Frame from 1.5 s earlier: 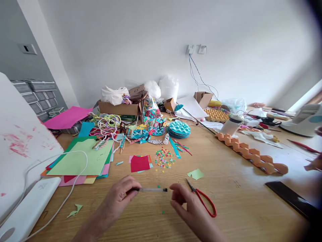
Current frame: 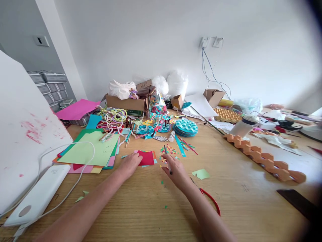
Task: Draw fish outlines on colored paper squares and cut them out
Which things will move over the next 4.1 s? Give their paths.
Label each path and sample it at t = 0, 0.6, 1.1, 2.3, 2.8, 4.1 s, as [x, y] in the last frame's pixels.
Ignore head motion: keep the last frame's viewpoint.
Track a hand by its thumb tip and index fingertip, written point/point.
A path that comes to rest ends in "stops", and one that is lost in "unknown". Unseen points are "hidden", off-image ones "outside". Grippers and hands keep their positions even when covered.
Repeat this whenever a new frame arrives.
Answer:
pen: [168, 160] [169, 167] [166, 158] [148, 162] [149, 164] [159, 159]
red paper square: [146, 158] [146, 158] [147, 156] [139, 162] [139, 164] [136, 171]
left hand: [142, 164]/[142, 159] [141, 163]/[142, 158] [143, 161]/[144, 159] [136, 156]/[136, 151] [139, 156]/[138, 152] [140, 166]/[140, 163]
right hand: [165, 168]/[160, 157] [170, 175]/[163, 163] [158, 162]/[158, 155] [146, 174]/[143, 160] [144, 174]/[143, 162] [151, 166]/[153, 156]

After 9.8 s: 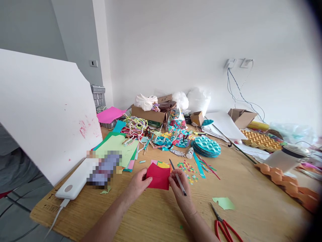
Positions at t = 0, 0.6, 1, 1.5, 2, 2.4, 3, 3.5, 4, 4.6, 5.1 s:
pen: [178, 177] [177, 177] [177, 177] [179, 177] [183, 179] [177, 179] [176, 188] [176, 189] [168, 193] [170, 196] [171, 196]
red paper square: [158, 177] [157, 175] [156, 173] [158, 175] [157, 180] [155, 187] [161, 192] [161, 192] [158, 191] stops
left hand: [153, 179]/[153, 179] [154, 178]/[152, 178] [153, 174]/[152, 174] [154, 176]/[152, 176] [152, 181]/[150, 179] [147, 194]/[150, 185] [142, 204]/[151, 195] [149, 218]/[159, 202] [149, 221]/[157, 205] [145, 213]/[155, 203] [144, 210]/[156, 201]
right hand: [170, 177]/[172, 175] [170, 176]/[173, 175] [171, 177]/[173, 176] [170, 177]/[173, 175] [176, 177]/[173, 178] [172, 176]/[168, 173] [169, 183]/[167, 185] [167, 184]/[165, 183] [162, 189]/[160, 189] stops

